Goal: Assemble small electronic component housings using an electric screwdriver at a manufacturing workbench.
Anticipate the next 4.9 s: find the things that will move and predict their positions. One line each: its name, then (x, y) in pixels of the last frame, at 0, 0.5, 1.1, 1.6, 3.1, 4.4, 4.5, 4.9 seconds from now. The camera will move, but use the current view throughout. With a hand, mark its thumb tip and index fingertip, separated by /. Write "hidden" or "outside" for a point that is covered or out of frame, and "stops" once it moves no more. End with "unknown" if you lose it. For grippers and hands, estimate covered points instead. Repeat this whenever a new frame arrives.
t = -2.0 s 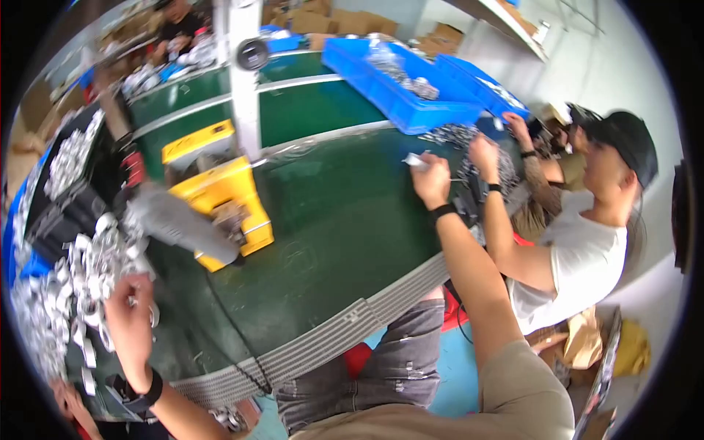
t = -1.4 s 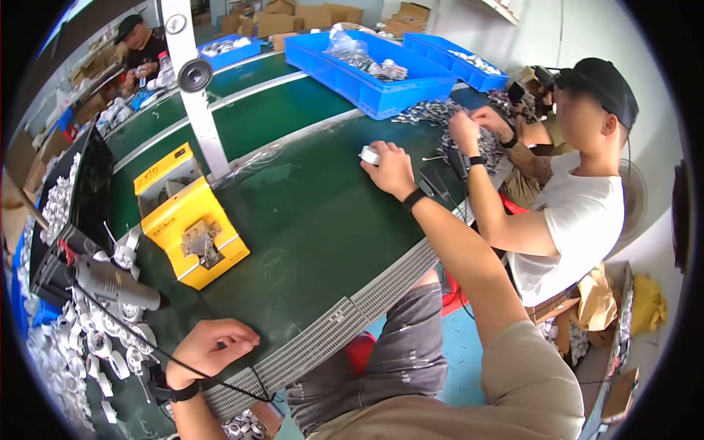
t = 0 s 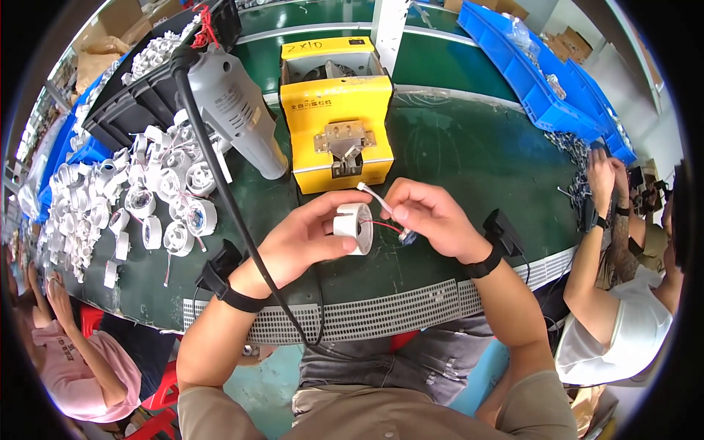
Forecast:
grey electric screwdriver: (236, 110) (236, 110) (236, 110) (236, 110) (236, 110) (391, 77) (395, 84) (384, 126)
round white housing with wired circuit board: (353, 228) (351, 223) (347, 207) (360, 221) (349, 225) (350, 211) stops
left hand: (354, 247)/(365, 198) (334, 222)/(363, 192) (344, 218)/(354, 178) (353, 234)/(367, 187) (353, 217)/(360, 202) (347, 207)/(355, 191) stops
right hand: (395, 212)/(392, 217) (381, 238)/(386, 241) (389, 209)/(389, 188) (388, 215)/(380, 204) (304, 173)/(330, 101) (383, 86)/(376, 68) (384, 96)/(375, 74) (371, 148)/(368, 107)

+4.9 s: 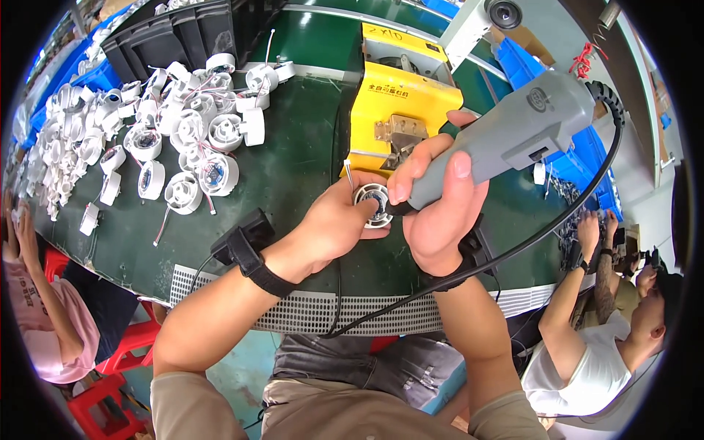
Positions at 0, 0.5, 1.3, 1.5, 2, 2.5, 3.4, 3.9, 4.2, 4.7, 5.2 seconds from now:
grey electric screwdriver: (500, 141) (488, 138) (356, 70) stops
round white housing with wired circuit board: (374, 206) (372, 206) (240, 119) (233, 96) hidden hidden hidden hidden hidden hidden hidden
round white housing with wired circuit board: (539, 173) (539, 173) (539, 173) (542, 170) (507, 178) (400, 190) (371, 205) (375, 200) (387, 213) (386, 188) (389, 187)
left hand: (378, 200)/(386, 190) (378, 200)/(382, 190) (232, 132)/(205, 92) (239, 123)/(213, 87) (374, 241)/(377, 242) (383, 168)/(401, 171) (368, 176)/(385, 171) (366, 166)/(389, 186) (384, 182)/(400, 188) (366, 169)/(387, 156) (368, 172)/(390, 159)
right hand: (465, 153)/(449, 113) (449, 151)/(438, 115) (490, 141)/(498, 128) (532, 155)/(552, 166) (495, 180)/(518, 174) (378, 214)/(416, 169) (403, 204)/(392, 201) (413, 205)/(410, 204) (411, 205)/(412, 206) (429, 212)/(432, 198) (426, 215)/(434, 197)

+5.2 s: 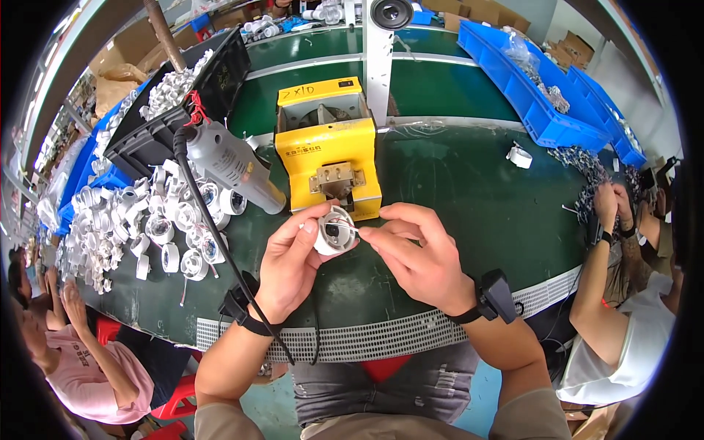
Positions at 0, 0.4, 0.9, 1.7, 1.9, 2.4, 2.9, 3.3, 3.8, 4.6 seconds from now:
grey electric screwdriver: (234, 166) (234, 166) (234, 166) (234, 166) (234, 166) (375, 103) (361, 109) (353, 115) (343, 166) (315, 178)
round white housing with wired circuit board: (334, 231) (331, 229) (346, 246) (345, 254) (340, 267) (347, 242) (345, 244) (343, 244) stops
left hand: (309, 224)/(330, 206) (318, 234)/(327, 206) (339, 252)/(352, 202) (358, 248)/(366, 219) (354, 243)/(363, 220) (356, 235)/(366, 217) (354, 237)/(364, 220) (351, 235)/(363, 223) stops
right hand: (379, 246)/(373, 230) (374, 249)/(368, 235) (365, 252)/(366, 232) (367, 235)/(366, 223) (298, 222)/(310, 155) (361, 107)/(378, 74) (353, 108)/(363, 95) (347, 118)/(360, 100) (345, 175)/(354, 143) (330, 186)/(337, 161)

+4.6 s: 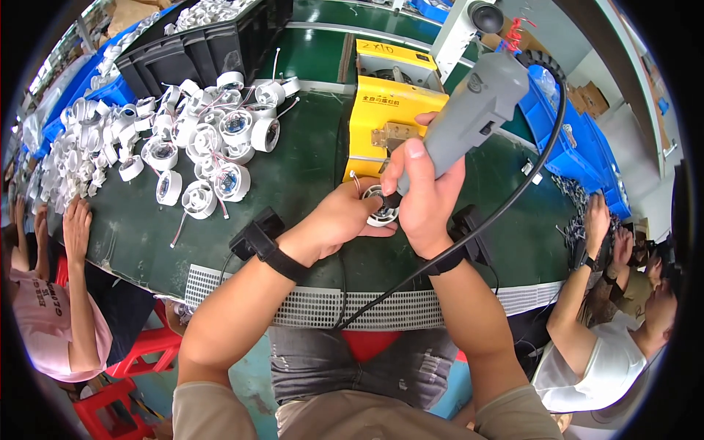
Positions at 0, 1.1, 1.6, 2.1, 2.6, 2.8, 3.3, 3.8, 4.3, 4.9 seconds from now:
grey electric screwdriver: (462, 121) (337, 83) stops
round white housing with wired circuit board: (532, 173) (509, 163) (488, 176) (411, 210) (392, 225) (386, 210) (384, 214) (377, 217) (379, 217) (390, 207)
round white housing with wired circuit board: hidden (516, 157) (479, 154) (486, 164) stops
left hand: (382, 198)/(391, 190) (264, 142)/(259, 126) (345, 230)/(363, 221) (400, 229)/(409, 188) (407, 224)/(403, 198) (399, 222)/(400, 199) (377, 171)/(399, 198) (371, 171)/(395, 207) (371, 173)/(396, 205) (384, 181)/(398, 177)
right hand: (415, 140)/(417, 121) (498, 164)/(511, 155) (456, 167)/(491, 139) (413, 192)/(422, 172) (411, 224)/(408, 207) (419, 205)/(403, 213) (426, 206)/(416, 208) (418, 204)/(413, 213) (393, 226)/(401, 229) (409, 216)/(405, 202)

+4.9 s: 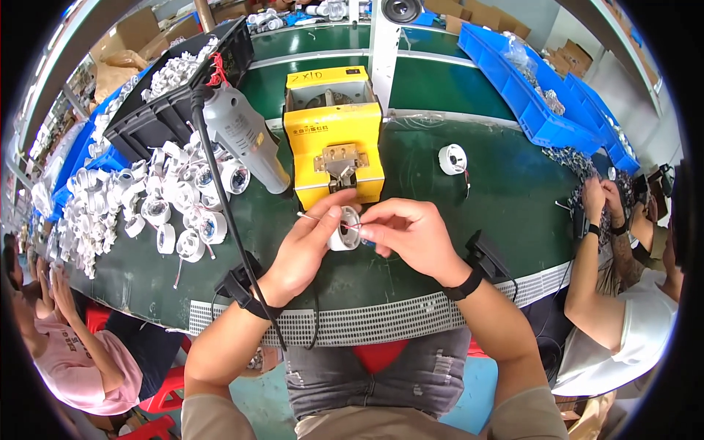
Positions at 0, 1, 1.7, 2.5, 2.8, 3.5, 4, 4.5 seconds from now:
grey electric screwdriver: (245, 137) (245, 137) (252, 136) (376, 82) (388, 110) (376, 151) (373, 158) (371, 155)
left hand: (333, 205)/(355, 196) (358, 229)/(358, 190) (353, 226)/(365, 202) (351, 220)/(360, 205) (351, 218)/(361, 204) stops
right hand: (369, 232)/(363, 220) (366, 229)/(361, 206) (265, 186)/(281, 111) (353, 93)/(376, 70) (368, 121)/(388, 93) (365, 158)/(380, 124) (361, 164)/(379, 128) (357, 167)/(376, 127)

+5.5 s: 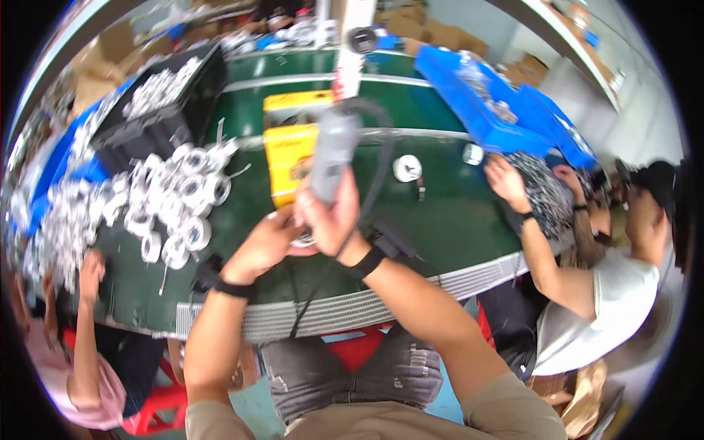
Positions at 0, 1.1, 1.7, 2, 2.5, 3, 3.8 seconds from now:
grey electric screwdriver: (332, 154) (233, 147) stops
round white housing with wired circuit board: (407, 168) (397, 160) (304, 241) (311, 224) (321, 208) (326, 221) (325, 212)
left hand: (304, 221)/(310, 211) (243, 211)/(239, 222) (300, 257)/(308, 227) (301, 251)/(302, 202) (291, 184)/(322, 187) (308, 201)/(332, 200) (308, 209)/(323, 184)
right hand: (301, 193)/(313, 164) (378, 172)/(417, 129) (307, 249)/(294, 215) (323, 204)/(318, 185) (351, 209)/(350, 210) (335, 224)/(342, 221) (337, 214)/(329, 201)

